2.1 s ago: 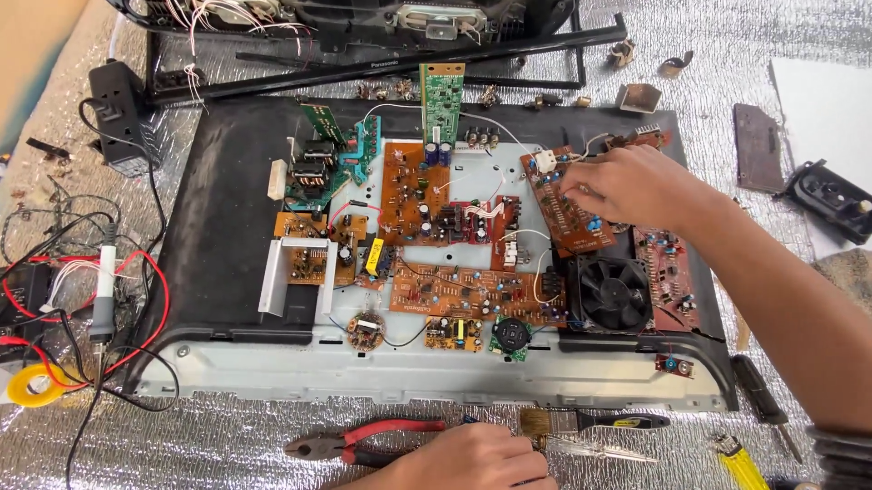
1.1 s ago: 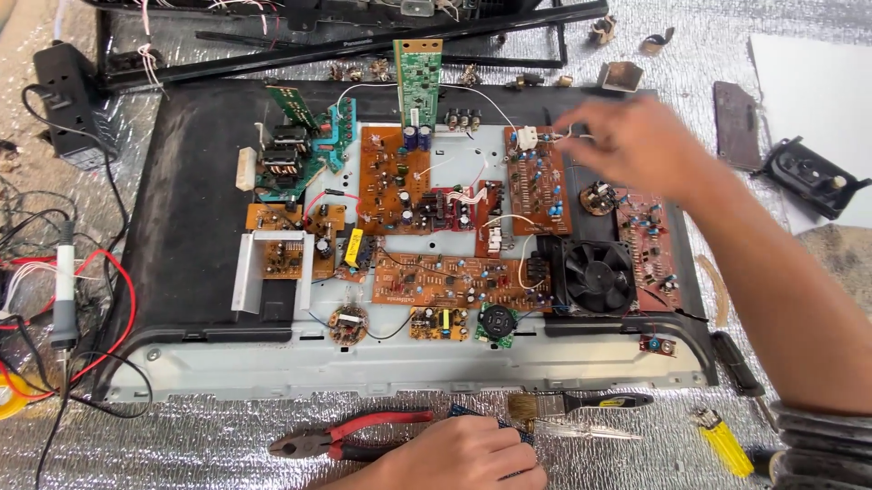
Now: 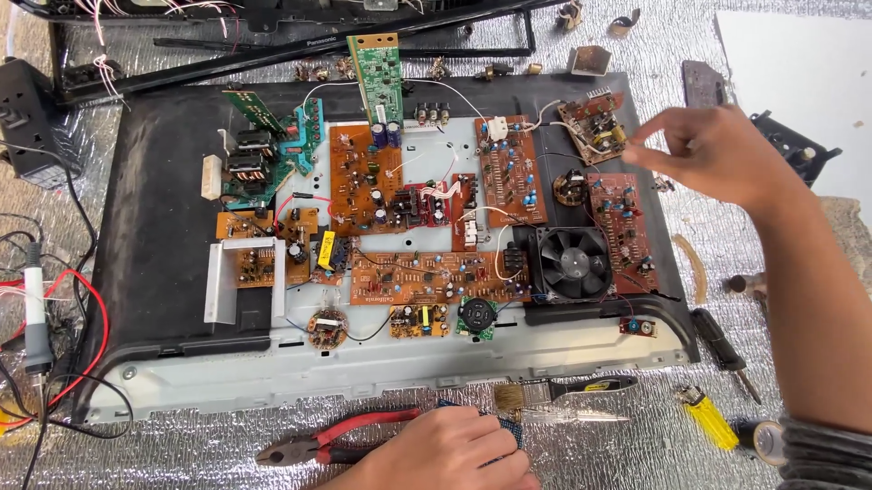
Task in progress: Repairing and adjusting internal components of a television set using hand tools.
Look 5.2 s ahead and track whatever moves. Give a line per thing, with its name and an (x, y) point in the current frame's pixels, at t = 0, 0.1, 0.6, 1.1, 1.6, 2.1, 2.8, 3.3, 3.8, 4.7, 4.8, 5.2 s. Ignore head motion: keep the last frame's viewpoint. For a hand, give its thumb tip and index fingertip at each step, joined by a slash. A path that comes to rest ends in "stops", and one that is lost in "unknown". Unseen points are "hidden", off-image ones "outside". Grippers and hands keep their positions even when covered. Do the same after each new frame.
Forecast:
left hand: (536, 474)/(510, 468) (536, 474)/(508, 470) (535, 472)/(504, 468) (535, 473)/(502, 468) (536, 472)/(501, 469) (534, 471)/(503, 466) (532, 469)/(499, 466) (530, 469)/(495, 466) (530, 470)/(498, 464) (532, 479)/(497, 474) stops
right hand: (627, 165)/(636, 148) (641, 173)/(642, 155) (637, 154)/(641, 156) (634, 160)/(640, 171) (643, 167)/(648, 176) (638, 176)/(646, 184) (620, 116)/(624, 108) (621, 114)/(622, 108) (617, 117)/(619, 106) (689, 121)/(654, 106) (681, 128)/(655, 110) (667, 114)/(662, 107)

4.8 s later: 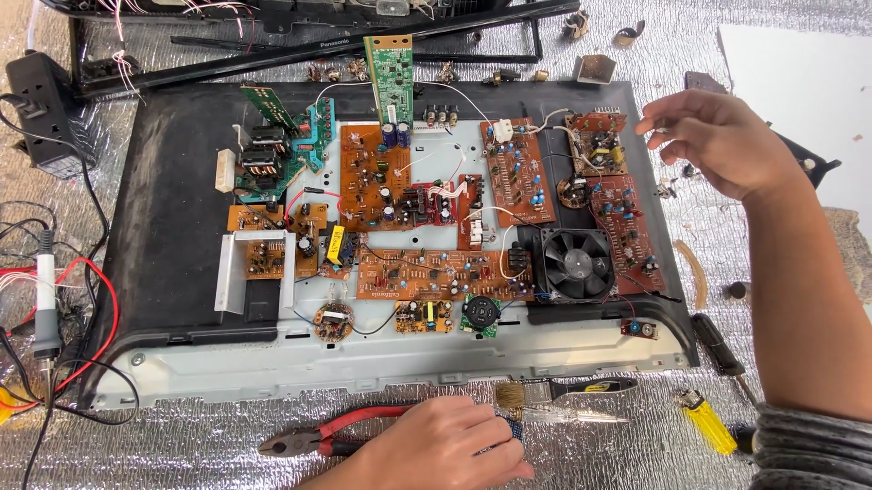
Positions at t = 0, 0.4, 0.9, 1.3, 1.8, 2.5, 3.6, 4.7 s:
small metal connector: (661, 131) (656, 125) (688, 138) (727, 207) (745, 233) (776, 304) (600, 475) (531, 411)
left hand: (530, 466)/(497, 460) (530, 469)/(496, 465) (531, 474)/(499, 468) (532, 467)/(502, 462) (530, 465)/(505, 463) (531, 464)/(505, 461) (522, 452)/(531, 456) (518, 412)/(523, 407)
right hand: (674, 133)/(649, 115) (661, 118)/(656, 112) (698, 152)/(691, 122) (727, 218)/(750, 197) (754, 252)/(770, 219) (815, 312)/(782, 296) (613, 453)/(582, 458) (538, 417)/(533, 404)

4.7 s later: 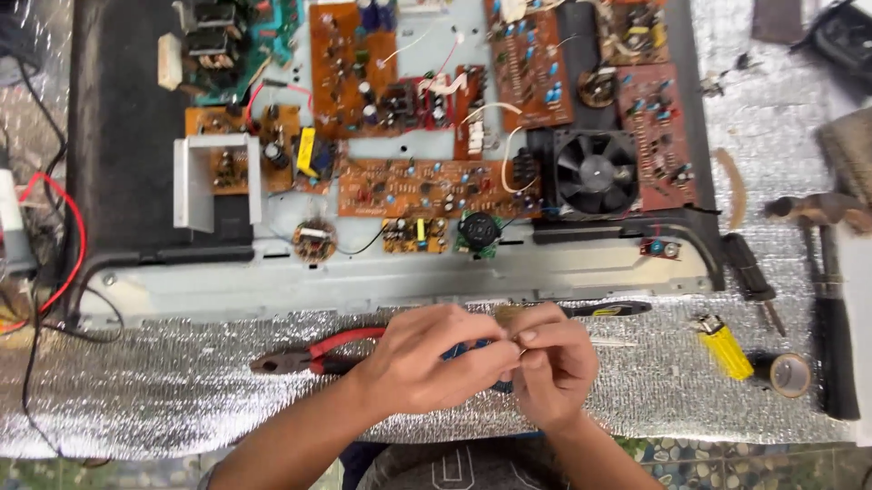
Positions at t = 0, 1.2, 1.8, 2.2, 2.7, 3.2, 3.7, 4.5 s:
small metal connector: (522, 348) (520, 354) (522, 326) (516, 328) (518, 351) (516, 342) (499, 335) (501, 346)
clear-handled tester screwdriver: (604, 340) (604, 340) (604, 340) (604, 340) (604, 340) (604, 340) (690, 401) (648, 409)
left hand: (507, 349)/(511, 347) (510, 349)/(507, 334) (497, 341)/(516, 330) (498, 341)/(519, 336) (505, 351)/(522, 335) (505, 336)/(521, 324) (492, 333)/(502, 323) (497, 349)/(511, 336)
right hand: (530, 354)/(526, 341) (536, 349)/(529, 340) (528, 346)/(522, 333) (518, 342)/(521, 333) (829, 291)/(839, 281) (582, 358)/(580, 338) (676, 387)/(748, 375) (631, 401)/(697, 391)

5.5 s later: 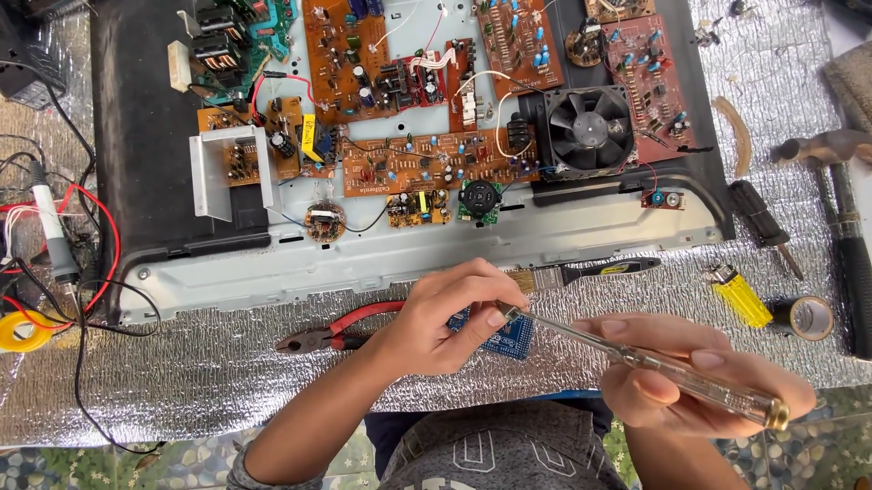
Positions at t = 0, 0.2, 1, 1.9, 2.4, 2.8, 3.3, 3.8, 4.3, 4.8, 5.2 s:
clear-handled tester screwdriver: (657, 365) (655, 342) (646, 368) (650, 316) (646, 342) (622, 380) (623, 395) (620, 391) (629, 395) (626, 399) (631, 388)
right hand: (662, 381)/(745, 387) (665, 348)/(747, 345) (641, 378)/(680, 355) (645, 300)/(733, 286) (647, 338)/(708, 339) (599, 397)/(675, 396) (601, 415)/(675, 409) (595, 412)/(668, 406) (607, 419)/(678, 412) (591, 412)/(664, 406) (607, 412)/(679, 404)

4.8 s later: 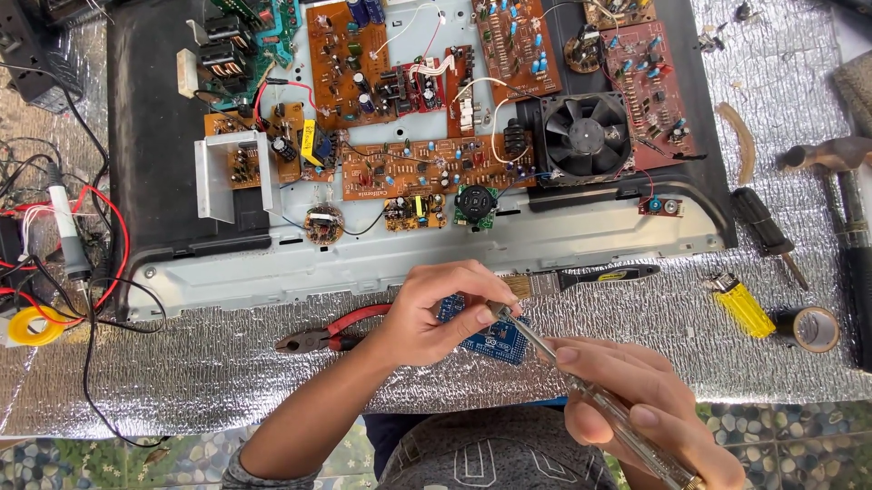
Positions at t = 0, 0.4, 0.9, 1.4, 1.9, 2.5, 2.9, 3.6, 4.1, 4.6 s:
small metal connector: (499, 312) (500, 309) (503, 320) (490, 313) (504, 325) (509, 333) (506, 337) (511, 331) (493, 318) (505, 324)
clear-handled tester screwdriver: (605, 404) (608, 394) (606, 410) (692, 371) (568, 335) (574, 351) (572, 360) (584, 350) (636, 373) (627, 393)
left hand: (498, 318)/(506, 302) (500, 316)/(508, 301) (503, 325)/(510, 312) (493, 321)/(504, 304) (500, 347)/(495, 313) (488, 339)/(497, 322) (489, 342)/(494, 325) (508, 351)/(503, 319) (498, 330)/(494, 307) (502, 331)/(496, 319)
right hand: (577, 418)/(649, 414) (592, 418)/(663, 412) (573, 424)/(647, 412) (743, 380)/(791, 361) (524, 338)/(522, 309) (522, 343)/(526, 324) (518, 347)/(524, 328) (521, 343)/(530, 325) (666, 379)/(657, 365) (633, 395)/(679, 383)

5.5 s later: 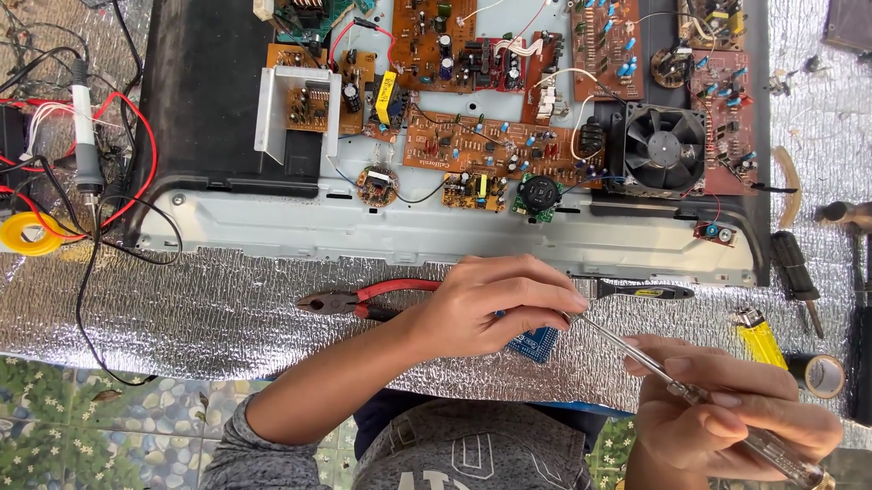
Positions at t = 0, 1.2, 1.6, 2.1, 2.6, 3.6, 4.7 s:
clear-handled tester screwdriver: (700, 400) (678, 406) (678, 406) (680, 411) (682, 409) (681, 410) (620, 350)
right hand: (727, 414)/(758, 399) (679, 424)/(732, 412) (688, 435)/(733, 407) (690, 428)/(728, 416) (688, 428)/(737, 414) (682, 427)/(720, 412) (594, 327)/(590, 299)

